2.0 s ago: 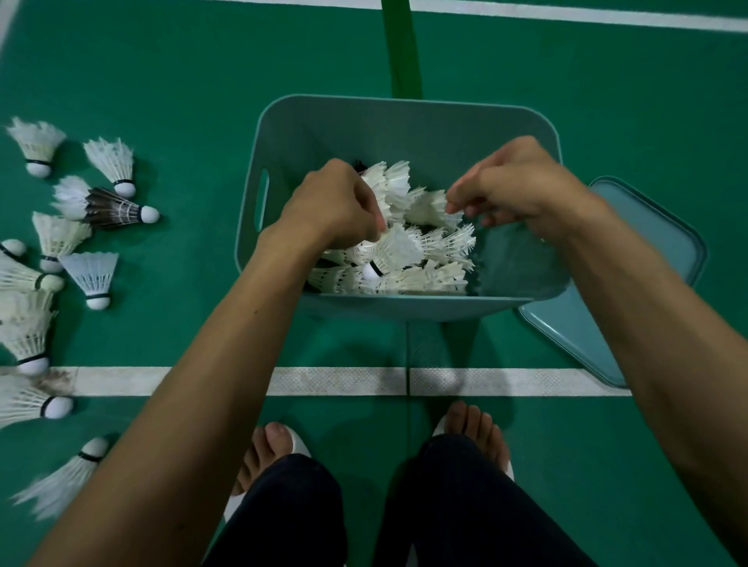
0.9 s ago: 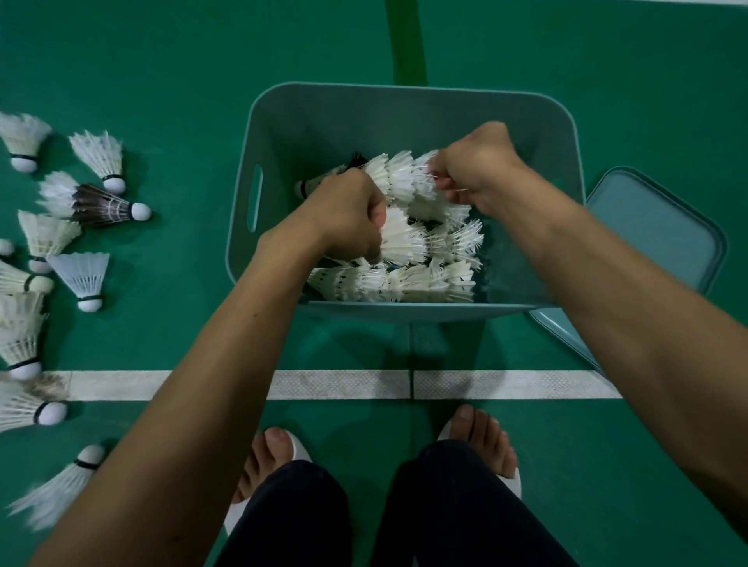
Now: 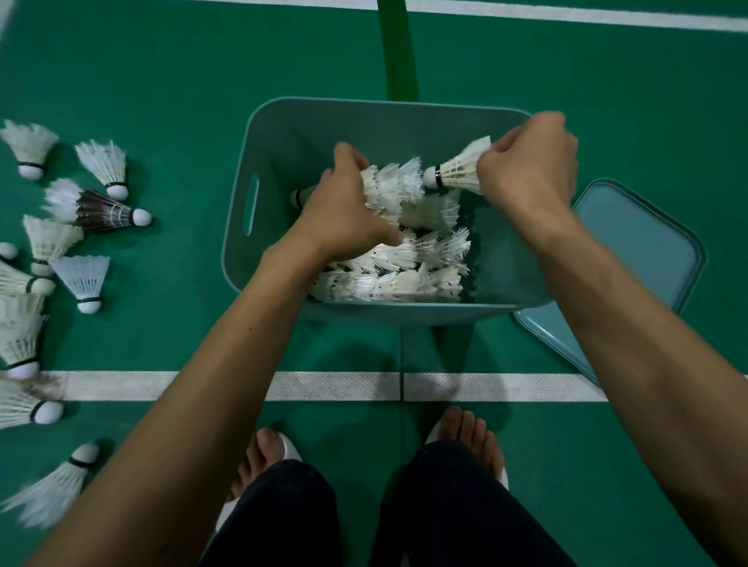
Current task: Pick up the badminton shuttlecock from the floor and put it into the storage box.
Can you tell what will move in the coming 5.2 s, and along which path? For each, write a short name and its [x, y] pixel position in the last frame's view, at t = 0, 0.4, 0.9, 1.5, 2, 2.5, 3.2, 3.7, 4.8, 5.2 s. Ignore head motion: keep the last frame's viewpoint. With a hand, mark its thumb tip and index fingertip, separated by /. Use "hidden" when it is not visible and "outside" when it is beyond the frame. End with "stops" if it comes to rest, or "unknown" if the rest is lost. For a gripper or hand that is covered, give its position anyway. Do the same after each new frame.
pale blue shuttlecock: [83, 281] [83, 281] [83, 281] [83, 281] [83, 281] [83, 281] [83, 281] [73, 298] [471, 172] [456, 191]
white feather shuttlecock with black band: [21, 406] [21, 406] [21, 406] [21, 406] [21, 406] [21, 406] [6, 386] outside [352, 214] [380, 206]
white feather shuttlecock: [460, 168] [427, 181] [436, 184] [436, 192] [433, 201] stops
left hand: [405, 238]/[369, 173] [361, 234]/[316, 182] [343, 225]/[327, 174] [342, 234]/[317, 155] [331, 231]/[316, 158] [131, 212]/[125, 196] [36, 386]/outside [11, 357]/outside [367, 229]/[337, 207] [397, 217]/[375, 190]
right hand: [504, 152]/[497, 151] [450, 170]/[454, 170] [450, 179]/[452, 181] [438, 177]/[446, 180] [447, 186]/[466, 185] [113, 151]/[129, 163] [78, 299]/[67, 266] [78, 294]/[76, 293] [480, 190]/[479, 181] [469, 179]/[467, 176]

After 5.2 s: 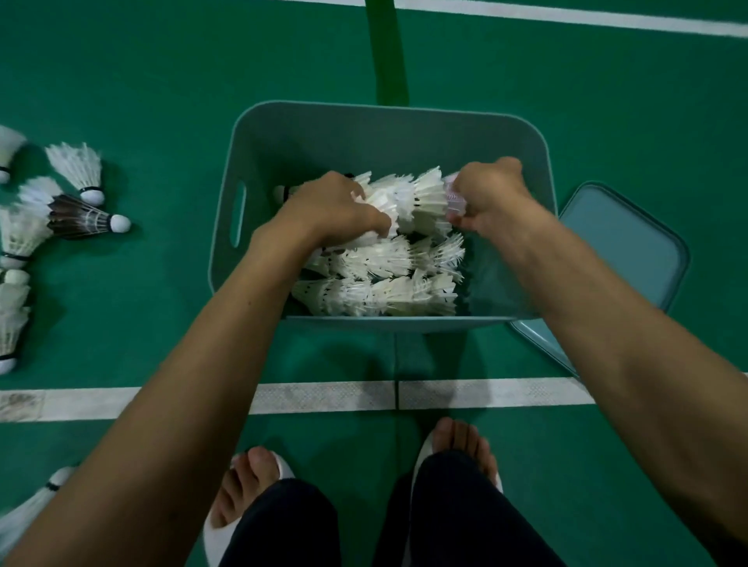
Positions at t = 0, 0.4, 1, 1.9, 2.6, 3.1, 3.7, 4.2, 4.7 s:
pale blue shuttlecock: [451, 196] [439, 193] [451, 203] [467, 215] stops
white feather shuttlecock with black band: [374, 213] [383, 199] [362, 203] [324, 255] [313, 250] stops
left hand: [392, 226]/[369, 197] [399, 215]/[372, 186] [403, 221]/[382, 215] [311, 135]/[272, 128] [317, 270]/[284, 220] [311, 275]/[313, 251] [309, 279]/[315, 248] [313, 270]/[308, 227] [294, 261]/[314, 224]
right hand: [464, 185]/[462, 182] [458, 169]/[455, 167] [372, 199]/[377, 198] [354, 249]/[364, 249] [317, 237]/[318, 243] [331, 239]/[333, 238] [327, 226]/[349, 225] [378, 250]/[385, 245] [358, 244]/[360, 239]

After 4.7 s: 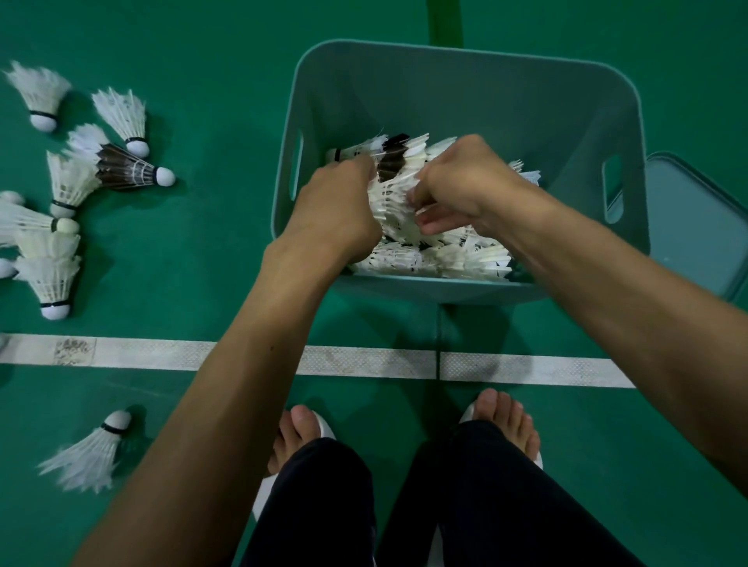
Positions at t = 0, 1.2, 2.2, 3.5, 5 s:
black feather shuttlecock: [132, 170] [132, 170] [123, 193] [455, 122] [417, 204]
cream feather shuttlecock with black band: [50, 285] [50, 285] [44, 262] [334, 74] [388, 158]
left hand: [349, 219]/[369, 182] [163, 274]/[153, 246] [49, 249]/[51, 265] [359, 106]/[352, 98] [395, 181]/[380, 167]
right hand: [415, 205]/[417, 200] [164, 241]/[178, 226] [125, 198]/[110, 182] [466, 96]/[478, 116] [419, 194]/[414, 188]

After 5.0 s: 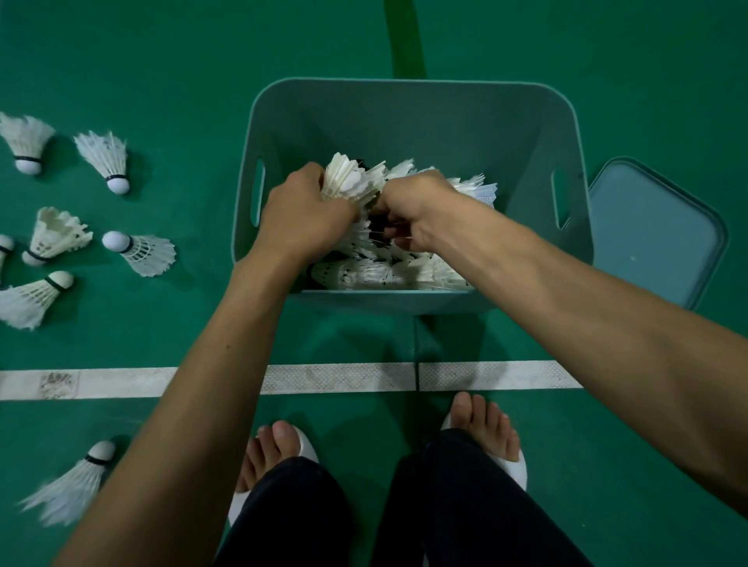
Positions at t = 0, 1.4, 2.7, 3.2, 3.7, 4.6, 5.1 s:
cream feather shuttlecock with black band: [347, 181] [358, 214] hidden hidden [310, 229] stops
white shuttlecock with open mesh skirt: [141, 251] [141, 251] [141, 251] [141, 251] [141, 251] [109, 247] [72, 117]
frayed white shuttlecock: [72, 485] [72, 485] [72, 485] [72, 485] [72, 485] [83, 334] [68, 240]
cream shuttlecock with green band: [35, 298] [35, 298] [35, 298] [35, 298] [35, 298] [54, 278] [18, 120]
left hand: [354, 202]/[340, 190] [350, 236]/[355, 185] [357, 219]/[379, 198] [339, 203]/[354, 183] [128, 392]/[97, 360] [53, 306]/[16, 274] [38, 135]/[0, 121]
right hand: [381, 212]/[378, 207] [403, 218]/[411, 213] [417, 214]/[423, 213] [425, 142]/[431, 174] [112, 298]/[146, 299] [113, 260]/[105, 236] [55, 147]/[128, 97]

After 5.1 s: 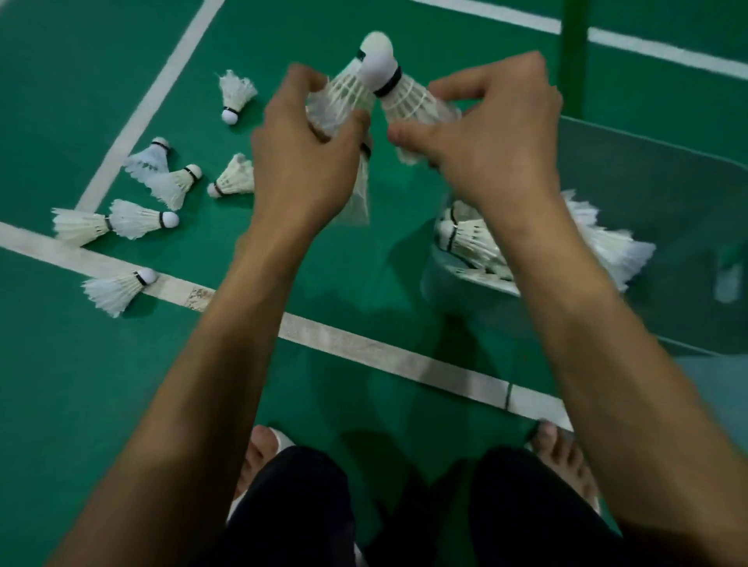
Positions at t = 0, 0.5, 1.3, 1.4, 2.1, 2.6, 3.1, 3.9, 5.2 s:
white shuttlecock with open mesh skirt: [406, 98] [688, 267] [619, 263] stops
frayed white shuttlecock: [355, 187] [516, 263] [565, 264] [560, 266] [556, 269] [568, 272] [614, 263] [541, 265] [675, 228]
cream shuttlecock with green band: [346, 89] [581, 192] [617, 209] [610, 214] [609, 217] [627, 225] [674, 196] [647, 261] hidden
left hand: [360, 104]/[334, 87] [577, 208]/[568, 189] [606, 229]/[591, 221] [601, 233]/[587, 223] [605, 230]/[591, 218] [624, 238]/[607, 218] [661, 210]/[655, 208] [562, 220]/[565, 219] [638, 209]/[631, 192]
right hand: [380, 116]/[426, 91] [731, 259]/[699, 250] [589, 244]/[596, 235] [585, 247]/[590, 241] [668, 253]/[636, 252] [661, 256]/[627, 241] [681, 209]/[634, 231] [691, 253]/[678, 246] [694, 209]/[711, 216]

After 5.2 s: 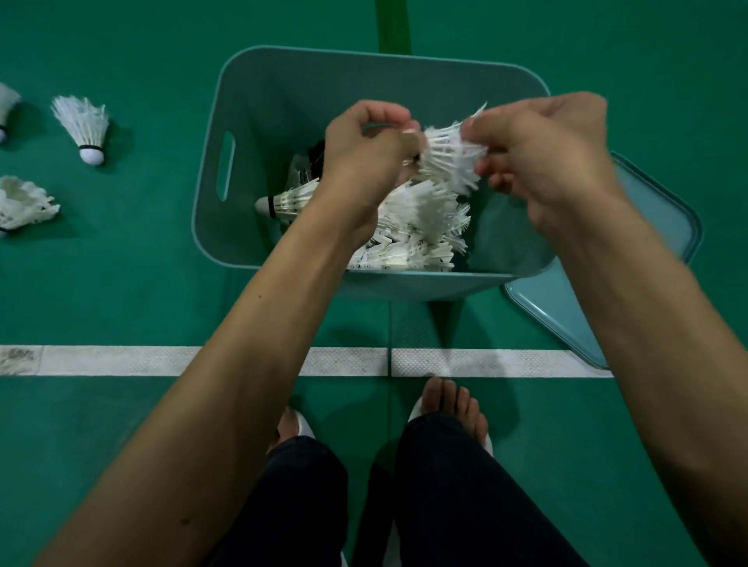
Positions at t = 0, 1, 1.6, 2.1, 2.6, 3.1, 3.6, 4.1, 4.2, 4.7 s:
frayed white shuttlecock: [450, 154] [457, 175] [462, 187] [461, 196] [450, 198] [450, 203] hidden hidden hidden hidden
ragged cream shuttlecock: [23, 203] [23, 203] [23, 203] [23, 203] [23, 203] [23, 203] [23, 203] [23, 203] [23, 203] [48, 221]
left hand: [419, 141]/[406, 124] [399, 187]/[425, 166] [415, 204]/[428, 165] [434, 202]/[428, 171] [438, 222]/[428, 174] [420, 216]/[433, 172] [221, 156]/[225, 128] [36, 352]/[3, 308] [6, 359]/outside outside
right hand: [461, 129]/[476, 133] [487, 164]/[472, 167] [488, 184]/[481, 183] [484, 196]/[478, 202] [473, 199]/[463, 190] [491, 186]/[488, 173] [222, 148]/[224, 138] [12, 235]/[28, 217] [2, 222]/[22, 194] [4, 213]/[19, 189]

